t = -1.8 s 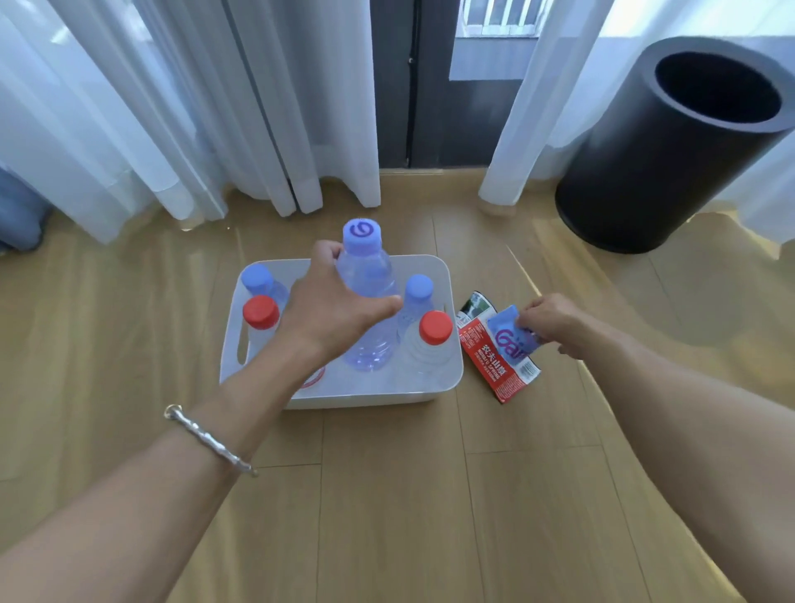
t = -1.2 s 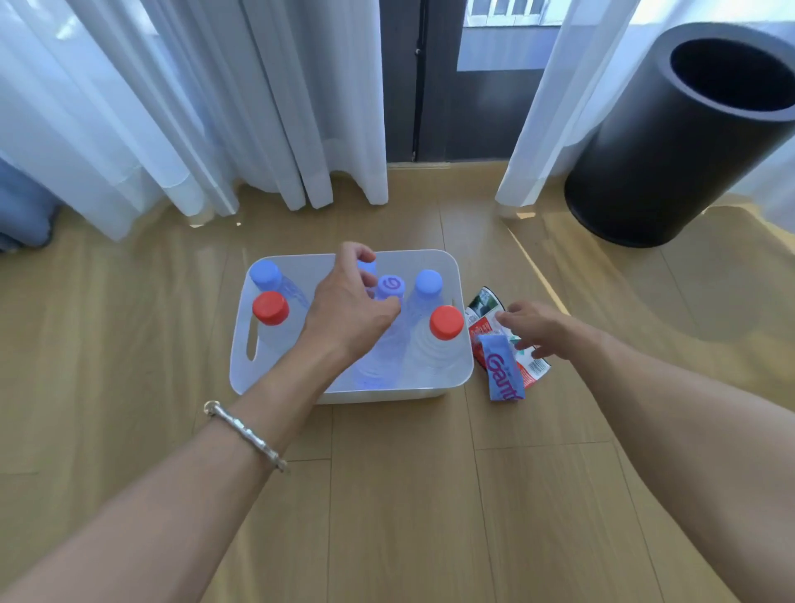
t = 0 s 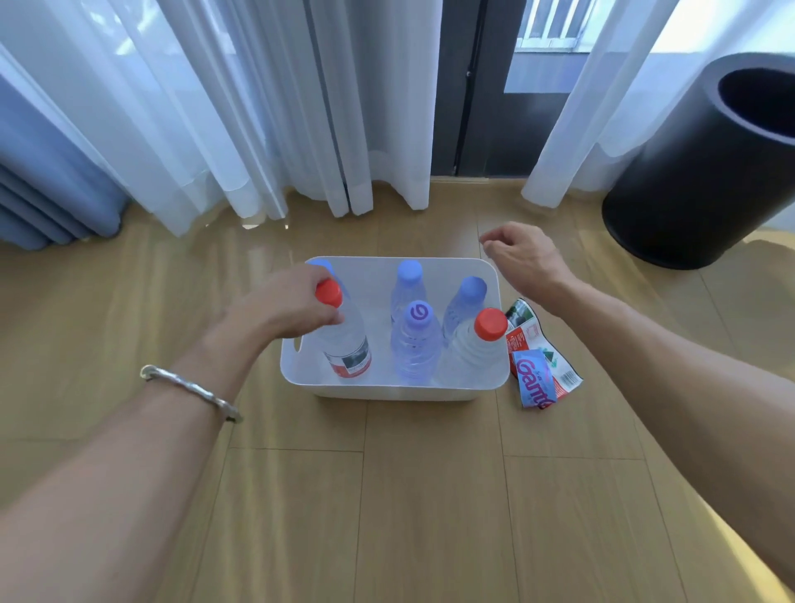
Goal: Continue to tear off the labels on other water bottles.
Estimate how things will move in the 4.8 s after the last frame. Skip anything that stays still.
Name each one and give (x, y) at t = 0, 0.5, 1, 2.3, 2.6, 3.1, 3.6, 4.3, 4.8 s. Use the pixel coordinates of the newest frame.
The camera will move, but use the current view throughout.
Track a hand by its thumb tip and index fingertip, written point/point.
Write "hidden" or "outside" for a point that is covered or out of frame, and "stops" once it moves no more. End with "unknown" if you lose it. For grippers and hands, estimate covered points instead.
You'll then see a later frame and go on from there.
red-capped water bottle: (343, 333) (349, 225) (437, 158) (427, 174) (432, 154) (442, 172) (381, 189) (333, 162) (250, 139)
red and white bottle label: (349, 358) (363, 293) (421, 210) (399, 212) (403, 202) (426, 226) (370, 249) (393, 234) (510, 205)
left hand: (344, 317)/(336, 303) (365, 104)/(330, 145) (461, 186)/(396, 96) (323, 176)/(338, 197) (316, 174)/(331, 193) (459, 144)/(432, 128) (427, 168)/(403, 150) (368, 119)/(325, 123) (299, 100)/(213, 83)
right hand: (493, 239)/(477, 239) (315, 236)/(324, 173) (413, 68)/(435, 104) (435, 93)/(434, 120) (449, 65)/(430, 87) (435, 103)/(446, 111) (402, 84)/(381, 121) (436, 204)/(432, 212) (543, 176)/(533, 186)

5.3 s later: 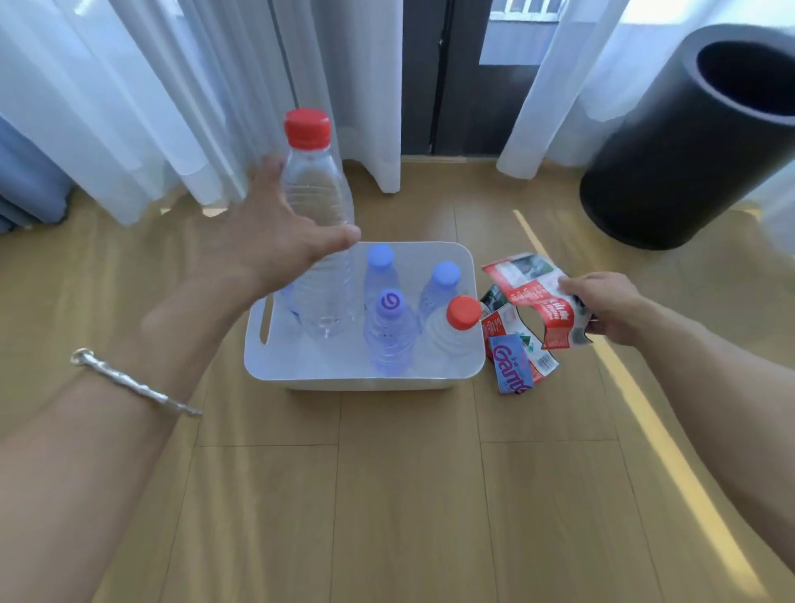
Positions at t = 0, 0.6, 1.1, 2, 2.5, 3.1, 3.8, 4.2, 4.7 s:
red-capped water bottle: (318, 230) (330, 285) (339, 329) (289, 334) stops
red and white bottle label: (540, 298) (560, 341) (562, 360) (550, 385) stops
blue-capped clear water bottle: (439, 292) (439, 292) (439, 292) (432, 298) (364, 130) (364, 170) (381, 146) (391, 144) (387, 142)
transparent bottle label: hidden hidden hidden hidden (362, 174) (352, 211) (372, 189) (378, 185) (374, 192)
left hand: (362, 228)/(312, 176) (360, 310)/(332, 255) (356, 357)/(340, 299) (341, 279)/(331, 254) (402, 192)/(359, 122) (417, 175)/(379, 150) (363, 165)/(335, 102) (374, 166)/(351, 126) (366, 164)/(344, 114)
right hand: (558, 284)/(561, 295) (582, 338)/(580, 349) (560, 324)/(563, 332) (435, 277)/(430, 270) (343, 61)/(330, 1) (351, 108)/(359, 138) (387, 90)/(387, 103) (403, 86)/(395, 100) (392, 91)/(390, 102)

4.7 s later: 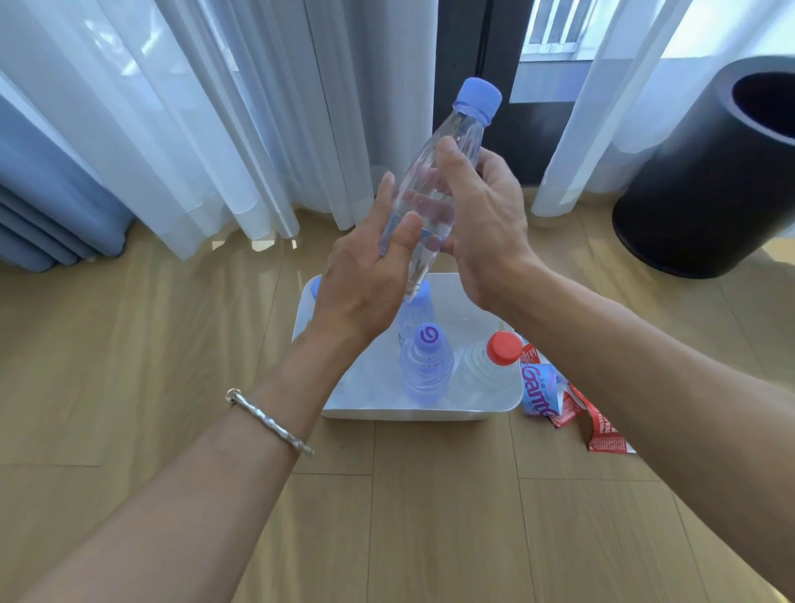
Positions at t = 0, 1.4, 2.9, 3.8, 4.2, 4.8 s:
blue-capped clear water bottle: (435, 189) (418, 199) (330, 175) (334, 182) (350, 197) (346, 220)
transparent bottle label: (420, 233) (420, 243) (363, 238) (361, 249) (381, 267) (419, 266)
left hand: (414, 209)/(393, 162) (466, 265)/(420, 221) (342, 128)/(307, 149) (298, 134)/(342, 158) (323, 143)/(375, 173) (334, 167)/(373, 202)
right hand: (440, 142)/(436, 152) (447, 128)/(399, 167) (380, 206)/(392, 231) (397, 205)/(377, 253) (389, 268)/(411, 257) (427, 268)/(456, 246)

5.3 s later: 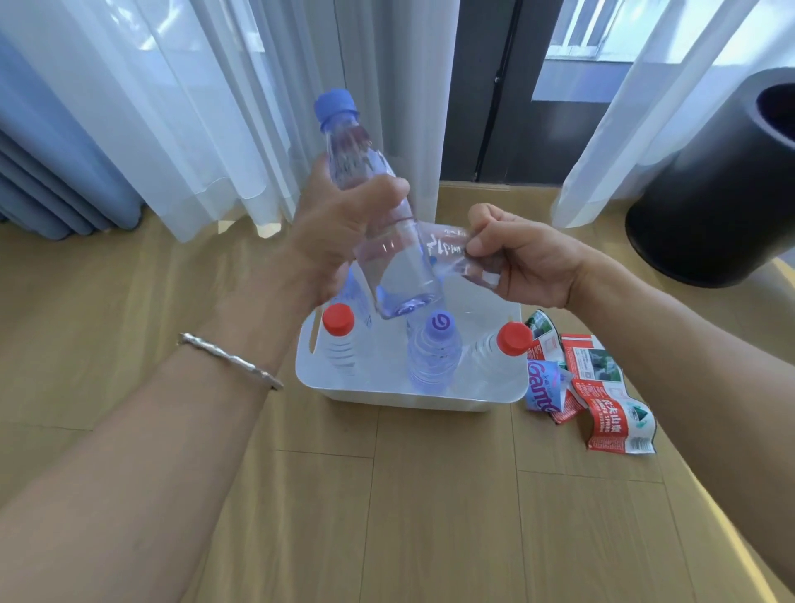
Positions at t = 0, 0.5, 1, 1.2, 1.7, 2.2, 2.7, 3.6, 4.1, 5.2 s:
blue-capped clear water bottle: (379, 211) (315, 187) (376, 192) (380, 199) (395, 203) (445, 210) (503, 177) (471, 311) stops
blue-capped clear water bottle: (422, 313) (422, 313) (422, 313) (422, 313) (422, 313) (422, 313) (422, 313) (425, 294) (433, 213) (364, 201)
transparent bottle label: (447, 249) (526, 259) (492, 274) (494, 281) (510, 268) stops
transparent bottle label: hidden hidden hidden hidden hidden hidden hidden hidden (422, 247) (388, 247)
left hand: (406, 194)/(381, 170) (326, 159)/(316, 150) (410, 182)/(395, 157) (417, 186)/(399, 159) (434, 195)/(416, 164) (493, 224)/(456, 145) (524, 187)/(512, 145) (401, 262)/(401, 230) (410, 203)/(417, 229) (387, 166)/(369, 197)
right hand: (462, 258)/(497, 237) (524, 248)/(524, 242) (504, 288)/(491, 266) (491, 303)/(488, 262) (510, 235)/(484, 278) (497, 135)/(475, 182) (485, 123)/(513, 132) (419, 285)/(414, 254) (443, 142)/(430, 148) (365, 223)/(375, 233)

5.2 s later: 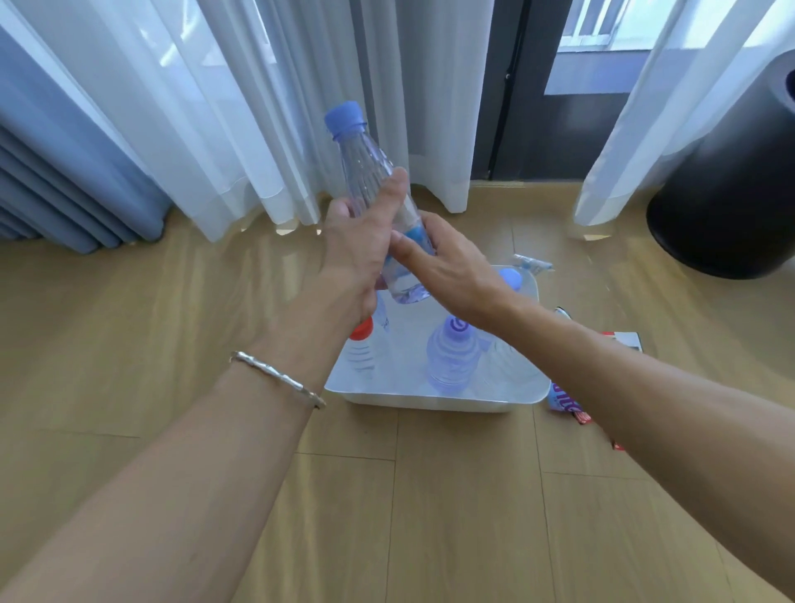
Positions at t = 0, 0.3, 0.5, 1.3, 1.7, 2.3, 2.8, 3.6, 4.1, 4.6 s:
blue-capped clear water bottle: (383, 205) (387, 207) (383, 212) (361, 195) (374, 194) (386, 203) (355, 208) (334, 170) (394, 231) (414, 243)
transparent bottle label: (405, 249) (407, 258) (403, 259) (425, 222) (422, 237) (432, 265) (428, 245) (521, 234) (465, 256) hidden
left hand: (403, 168)/(385, 200) (412, 171)/(390, 202) (401, 173)/(386, 205) (330, 150)/(376, 175) (350, 151)/(388, 174) (421, 195)/(385, 188) (384, 176)/(344, 169) (367, 177)/(334, 136) (431, 234)/(402, 186) (443, 249)/(418, 205)
right hand: (382, 226)/(391, 235) (401, 222)/(392, 222) (412, 221)/(398, 208) (441, 201)/(427, 216) (466, 182)/(421, 226) (407, 246)/(439, 241) (399, 228)/(428, 227) (530, 225)/(517, 224) (478, 240)/(464, 250) (449, 272)/(457, 267)

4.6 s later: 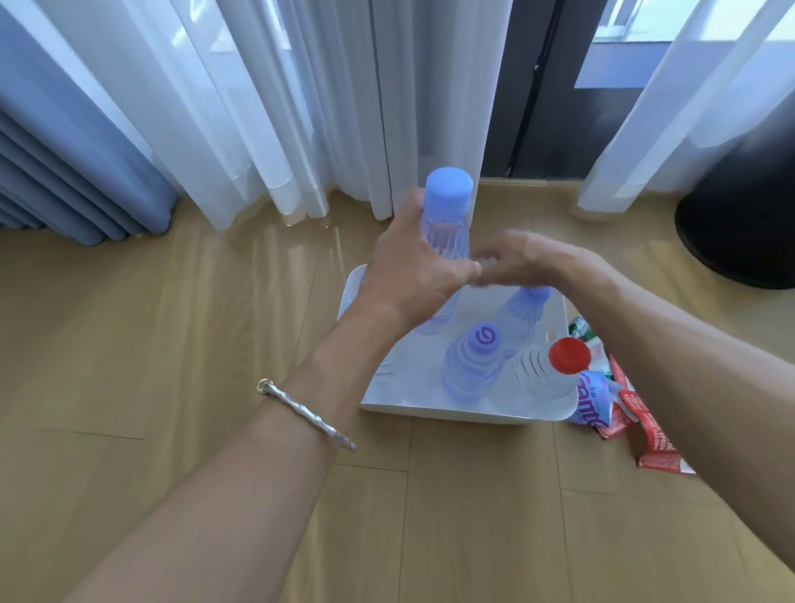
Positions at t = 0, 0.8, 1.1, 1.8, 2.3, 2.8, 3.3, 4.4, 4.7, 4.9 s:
blue-capped clear water bottle: (443, 251) (461, 315) (467, 306) (470, 323) stops
blue-capped clear water bottle: hidden (388, 304) (382, 299) (448, 210) (464, 186) (402, 206) (390, 211) (382, 196) (376, 204) (372, 207)
left hand: (474, 258)/(447, 209) (386, 285)/(379, 256) (381, 290)/(379, 272) (399, 61)/(419, 89) (431, 141)/(491, 184) (430, 168)/(427, 206) (408, 168)/(417, 205) (390, 158)/(405, 192) (384, 158)/(407, 195) (376, 162)/(391, 200)
right hand: (472, 278)/(479, 272) (461, 306)/(466, 286) (459, 304)/(473, 281) (422, 266)/(434, 222) (494, 143)/(416, 204) (418, 227)/(435, 198) (442, 207)/(430, 225) (396, 225)/(429, 213) (433, 203)/(420, 199) (434, 205)/(419, 207)

